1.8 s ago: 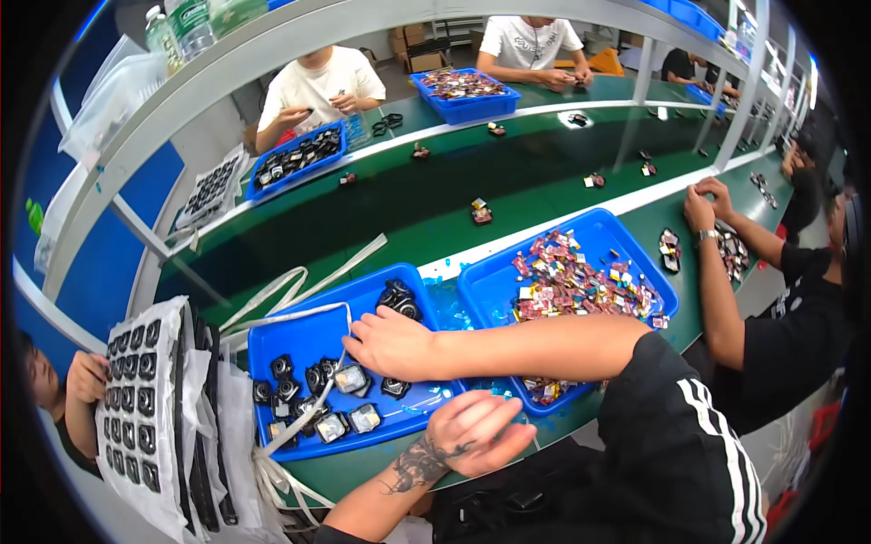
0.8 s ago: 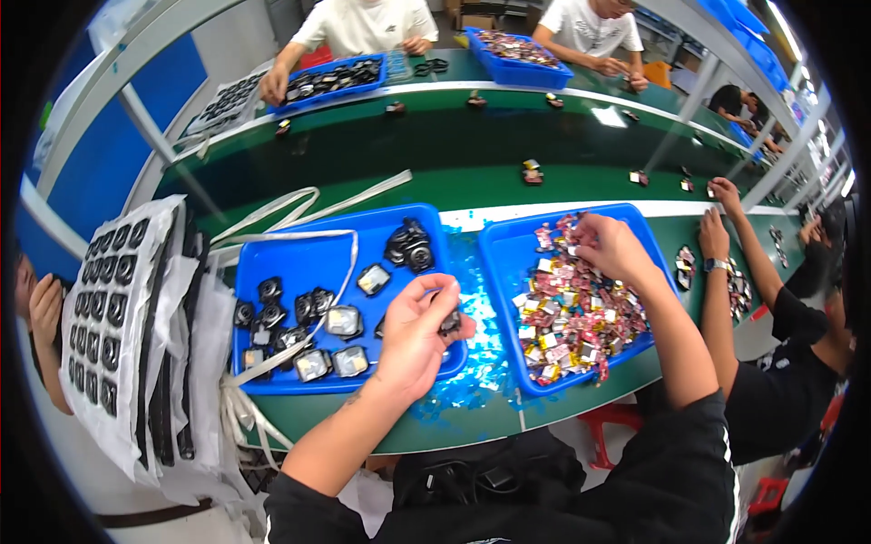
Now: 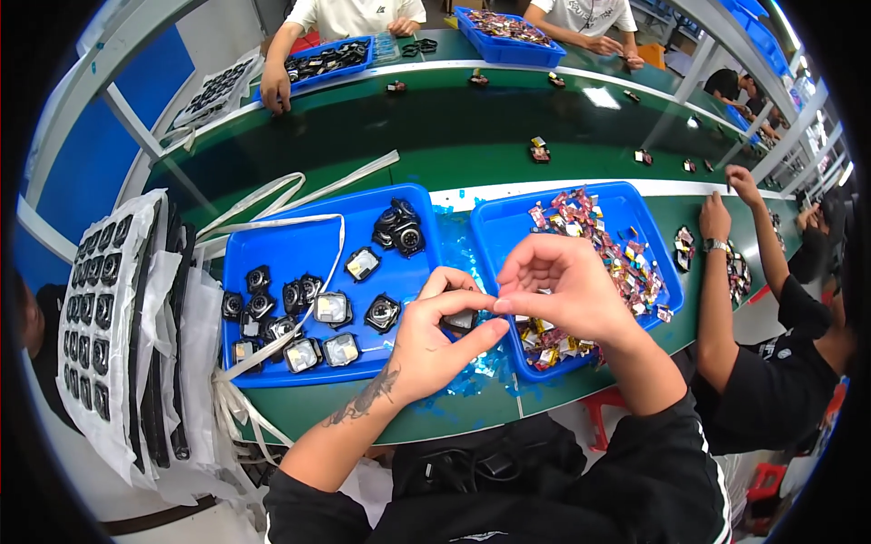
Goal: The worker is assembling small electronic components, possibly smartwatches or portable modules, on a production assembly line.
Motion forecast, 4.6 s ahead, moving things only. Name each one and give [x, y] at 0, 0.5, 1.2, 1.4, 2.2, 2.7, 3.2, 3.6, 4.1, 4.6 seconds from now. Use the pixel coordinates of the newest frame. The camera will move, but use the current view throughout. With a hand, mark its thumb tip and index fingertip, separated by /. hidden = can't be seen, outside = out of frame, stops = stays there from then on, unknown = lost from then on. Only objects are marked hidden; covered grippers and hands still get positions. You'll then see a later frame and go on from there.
black smartwatch case: [459, 321] [446, 320] [446, 317] [445, 312] [466, 274] [476, 276] [481, 276] [481, 279] [492, 305] [493, 299]
red circuit board with battery: [498, 305] [485, 299] [480, 300] [488, 297] [477, 304] [481, 316] [485, 317] [493, 307] [500, 321] [482, 321]
left hand: [499, 330]/[498, 305] [487, 317]/[487, 304] [486, 312]/[483, 299] [487, 309]/[484, 299] [464, 299]/[461, 250] [475, 306]/[476, 256] [472, 300]/[471, 248] [484, 318]/[499, 283] [489, 322]/[501, 302] [488, 323]/[500, 280]
right hand: [501, 305]/[509, 281] [486, 298]/[502, 295] [486, 300]/[500, 296] [512, 274]/[510, 259] [485, 297]/[486, 288] [486, 293]/[490, 286] [482, 334]/[502, 311] [508, 309]/[507, 294] [522, 308]/[521, 301] [519, 313]/[522, 298]

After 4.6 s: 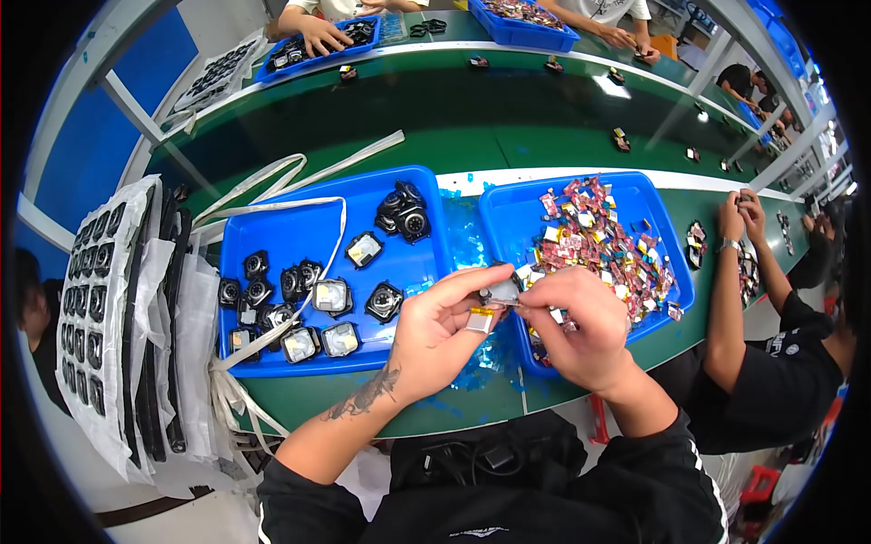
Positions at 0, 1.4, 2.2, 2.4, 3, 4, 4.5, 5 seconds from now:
black smartwatch case: [499, 290] [499, 294] [487, 299] [484, 294] [505, 154] [531, 145] stops
red circuit board with battery: [487, 313] [501, 305] [486, 310] [482, 307] [498, 146] [527, 138] stops
black smartwatch case: [363, 249] [363, 249] [363, 249] [363, 249] hidden [445, 260] [445, 265] [450, 274]
red circuit board with battery: hidden hidden hidden hidden hidden hidden [504, 277] [474, 304]
left hand: [494, 314]/[507, 269] [485, 304]/[471, 263] [489, 306]/[473, 271] [489, 301]/[473, 265] [376, 255]/[364, 246] [437, 256]/[436, 231] [496, 309]/[493, 269] [494, 313]/[490, 298]
right hand: [526, 305]/[531, 289] [511, 308]/[519, 261] [510, 311]/[509, 263] [508, 307]/[506, 260] [504, 156]/[511, 132] [545, 228]/[552, 219] [522, 259]/[518, 258] [498, 284]/[495, 281]

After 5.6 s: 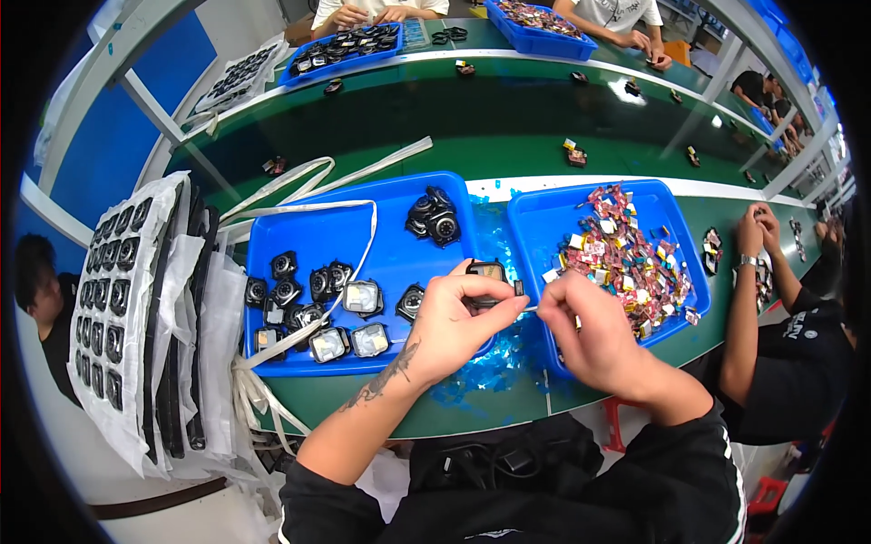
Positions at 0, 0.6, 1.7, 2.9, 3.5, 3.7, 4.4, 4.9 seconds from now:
black smartwatch case: [486, 277] [497, 263] [524, 273] [531, 292] [530, 287] [541, 289] [533, 157] [537, 155]
red circuit board with battery: [514, 302] [515, 285] [536, 317] [544, 313] [531, 303] [541, 300] [522, 157] [527, 153]
left hand: [522, 308]/[518, 302] [499, 289]/[500, 235] [513, 311]/[515, 254] [529, 318]/[539, 300] [521, 318]/[536, 283] [524, 317]/[539, 278] [437, 285]/[412, 269] [433, 302]/[410, 277]
right hand: [547, 312]/[544, 294] [553, 295]/[549, 284] [521, 290]/[538, 289] [550, 312]/[553, 282] [543, 305]/[550, 260] [543, 303]/[549, 251] [537, 165]/[539, 143] [531, 156]/[530, 160]

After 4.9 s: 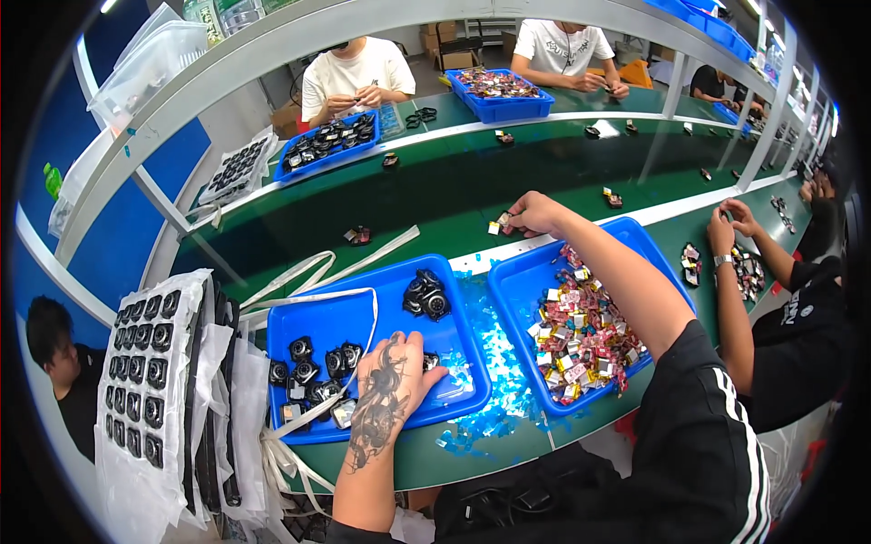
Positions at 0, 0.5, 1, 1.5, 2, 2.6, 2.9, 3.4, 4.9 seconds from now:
black smartwatch case: [509, 223] [469, 339] [490, 346] [520, 223] [520, 252] stops
red circuit board with battery: [499, 224] [479, 356] [498, 365] [511, 224] [517, 253] stops
black smartwatch case: [429, 363] [429, 363] [429, 363] [429, 363] [394, 308] [397, 299] [393, 300] [400, 314] [409, 315]
left hand: [436, 368]/[412, 350] [464, 331]/[474, 315] [476, 347]/[480, 325] [436, 377]/[405, 351] [398, 320]/[392, 300] [383, 294]/[400, 284] [377, 291]/[403, 284] [396, 305]/[411, 283] [411, 308]/[413, 289]
right hand: [507, 223]/[507, 227] [503, 330]/[482, 308] [501, 343]/[498, 334] [515, 213]/[520, 219] [472, 350]/[450, 332] [468, 383]/[459, 377] [495, 337]/[484, 335] [466, 386]/[458, 381] [513, 411]/[499, 395]

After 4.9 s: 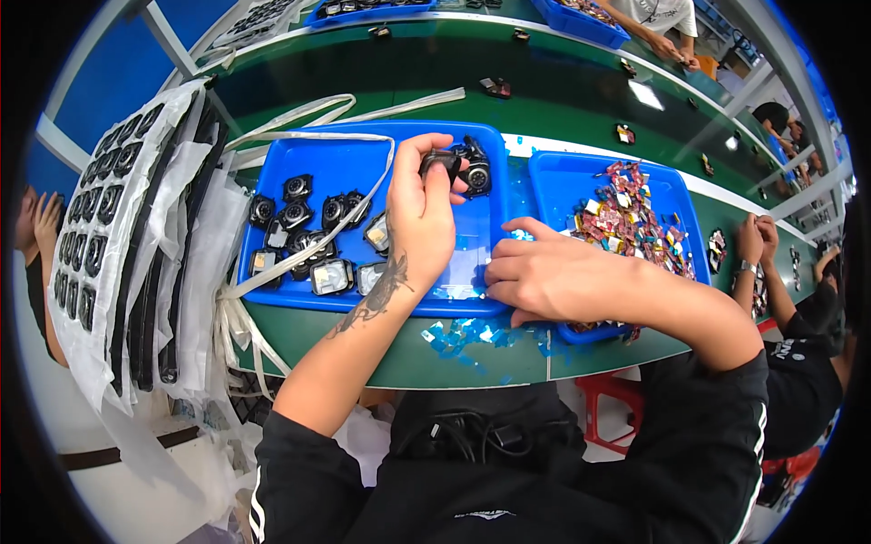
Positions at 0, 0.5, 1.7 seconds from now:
black smartwatch case: [441, 165] [459, 168] [501, 230]
left hand: [439, 163]/[448, 143] [457, 170]/[467, 155] [535, 266]/[545, 242]
right hand: [518, 322]/[506, 298] [555, 296]/[549, 275] [622, 235]/[618, 231]

